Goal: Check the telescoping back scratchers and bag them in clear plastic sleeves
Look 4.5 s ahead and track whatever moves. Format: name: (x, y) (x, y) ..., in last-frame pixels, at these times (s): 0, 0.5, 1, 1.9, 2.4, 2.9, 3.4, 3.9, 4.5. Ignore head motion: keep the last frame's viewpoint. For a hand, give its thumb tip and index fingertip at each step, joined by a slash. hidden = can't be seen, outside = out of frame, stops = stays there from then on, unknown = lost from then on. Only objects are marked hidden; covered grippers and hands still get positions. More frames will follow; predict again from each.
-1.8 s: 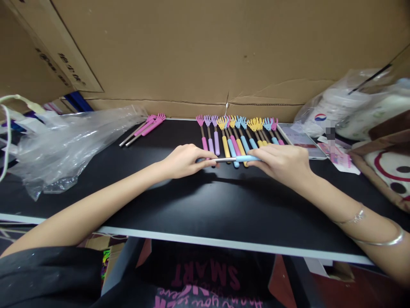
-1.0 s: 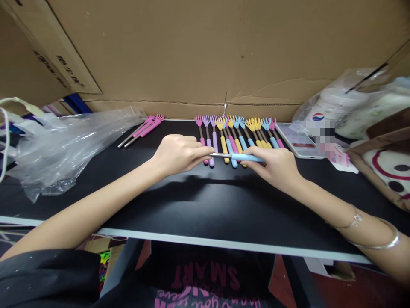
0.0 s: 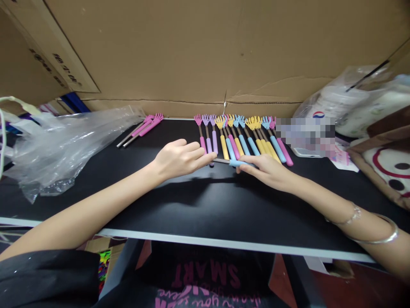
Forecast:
blue telescoping back scratcher: (225, 161) (226, 159) (226, 162) (226, 153) (224, 148) (225, 151) (226, 156) stops
left hand: (214, 160)/(211, 154) (215, 161)/(211, 155) (216, 165)/(215, 162) (210, 158)/(209, 154) (204, 149)/(201, 147) (205, 152)/(199, 148) (207, 155)/(200, 152) stops
right hand: (237, 165)/(237, 173) (238, 164)/(241, 160) (238, 165)/(244, 160) (244, 156)/(248, 152) (249, 149)/(251, 148) (247, 153)/(245, 158) (246, 156)/(249, 169) (244, 156)/(246, 166) (243, 156)/(248, 162)

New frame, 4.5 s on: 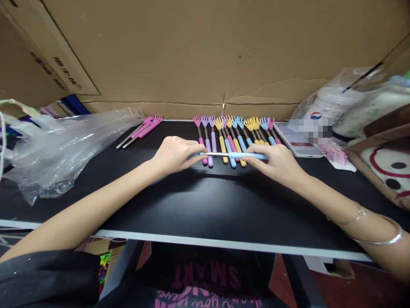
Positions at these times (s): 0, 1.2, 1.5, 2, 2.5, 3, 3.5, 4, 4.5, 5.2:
blue telescoping back scratcher: (224, 155) (225, 170) (224, 173) (223, 173) (223, 171) (222, 172) (222, 171) (221, 171) (218, 171) (205, 168)
left hand: (207, 155)/(202, 154) (193, 171)/(202, 167) (192, 173)/(201, 168) (193, 176)/(197, 168) (190, 167)/(193, 166) (188, 170)/(189, 167) (189, 171)/(188, 168) (187, 171)/(187, 168) (185, 168)/(185, 166) (179, 152)/(179, 149)
right hand: (241, 157)/(247, 162) (246, 175)/(246, 171) (245, 178)/(245, 175) (244, 178)/(245, 175) (245, 175)/(244, 171) (245, 175)/(243, 172) (245, 175)/(244, 171) (251, 175)/(250, 171) (255, 177)/(255, 173) (236, 191)/(230, 184)

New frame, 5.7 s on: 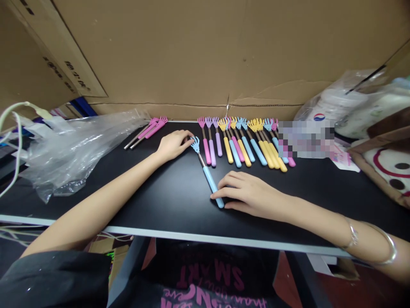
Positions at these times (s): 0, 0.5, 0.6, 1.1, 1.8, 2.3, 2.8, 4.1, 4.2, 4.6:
blue telescoping back scratcher: (206, 169) (193, 154) (192, 150) (192, 139) (197, 137) stops
pink scratcher claw with metal shaft: (148, 133) (148, 133) (148, 133) (148, 133) (148, 133) (148, 133) (153, 132) (201, 140) (210, 145) (221, 159)
pink handle grip: (154, 131) (154, 131) (154, 131) (154, 131) (154, 131) (156, 130) (157, 128) (203, 125) (210, 128) (210, 140)
left hand: (194, 141)/(192, 140) (188, 134)/(186, 127) (187, 134)/(184, 126) (189, 137)/(188, 130) (192, 141)/(196, 134) (159, 127)/(158, 125) (160, 131)/(154, 128) (202, 131)/(207, 135) (209, 136)/(214, 141) (220, 147)/(219, 149)
right hand: (223, 204)/(212, 197) (204, 179)/(198, 174) (201, 173)/(195, 169) (198, 157)/(195, 155) (204, 166)/(199, 158) (219, 187)/(213, 185) (219, 186)/(213, 186) (225, 167)/(215, 167) (225, 166)/(217, 165) (218, 173)/(224, 162)

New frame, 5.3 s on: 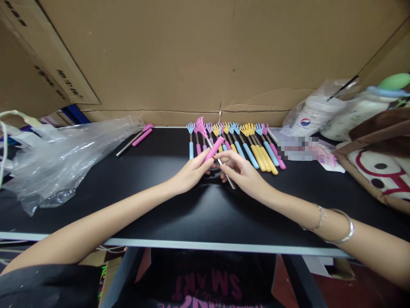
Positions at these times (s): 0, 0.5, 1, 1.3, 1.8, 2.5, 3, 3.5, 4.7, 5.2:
pink scratcher claw with metal shaft: (216, 154) (224, 161) (221, 157) (220, 159) (221, 164) (202, 153) (197, 148) (191, 143) (198, 149) (198, 152)
pink handle grip: (213, 151) (220, 163) (228, 173) (227, 174) (227, 176) (231, 166) (244, 155) (246, 152) (247, 153) (245, 159)
left hand: (217, 158)/(221, 150) (222, 177)/(223, 153) (220, 169)/(214, 161) (209, 157)/(209, 152) (213, 159)/(216, 155) (205, 156)/(201, 151) (199, 150)/(201, 146) (194, 144)/(193, 142) (200, 151)/(200, 146) (202, 154)/(200, 148)
right hand: (219, 166)/(216, 160) (215, 167)/(227, 166) (221, 160)/(227, 160) (220, 160)/(221, 159) (220, 160)/(218, 159) (224, 167)/(220, 159) (235, 160)/(228, 150) (235, 154)/(231, 150) (235, 154)/(233, 149) (232, 159)/(232, 163)

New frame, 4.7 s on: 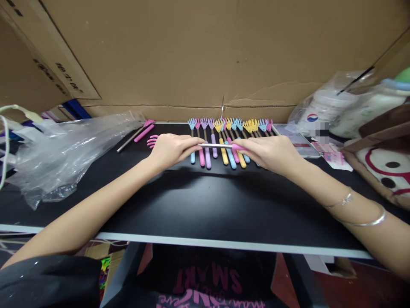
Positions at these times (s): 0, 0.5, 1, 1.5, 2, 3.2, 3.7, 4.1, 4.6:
pink scratcher claw with metal shaft: (198, 145) (199, 148) (199, 149) (206, 154) (198, 149) (200, 148) stops
left hand: (201, 147)/(201, 143) (203, 150)/(202, 144) (205, 151)/(202, 148) (208, 154)/(206, 162) (196, 153)/(192, 149) (199, 150)/(187, 148) (202, 152)/(190, 153) (201, 153)/(190, 156) (201, 151)/(186, 153)
right hand: (238, 150)/(235, 145) (234, 155)/(234, 160) (234, 155)/(237, 153) (241, 149)/(233, 149) (239, 148)/(245, 146) (239, 153)/(243, 160) (242, 149)/(250, 149) (242, 147)/(247, 147) (236, 157)/(240, 158)

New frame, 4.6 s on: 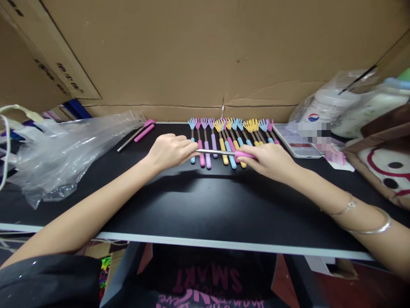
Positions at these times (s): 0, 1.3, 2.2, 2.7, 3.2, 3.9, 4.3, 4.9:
pink scratcher claw with metal shaft: (202, 151) (210, 157) (213, 143) (213, 149) (212, 152) (213, 154) (215, 154) (217, 155)
pink handle grip: (252, 157) (257, 151) (254, 143) (253, 150) (251, 155) (248, 159) (248, 157) (251, 154)
left hand: (202, 151)/(186, 152) (209, 160)/(203, 167) (198, 144)/(191, 143) (202, 152)/(196, 149) (200, 151)/(200, 146) (203, 154)/(200, 151) (204, 154)/(201, 153) (207, 157)/(205, 158)
right hand: (237, 156)/(240, 158) (243, 150)/(253, 152) (248, 147)/(258, 145) (244, 151)/(253, 154) (242, 156)/(241, 161) (237, 158)/(237, 161) (237, 158)/(245, 158) (238, 156)/(247, 154)

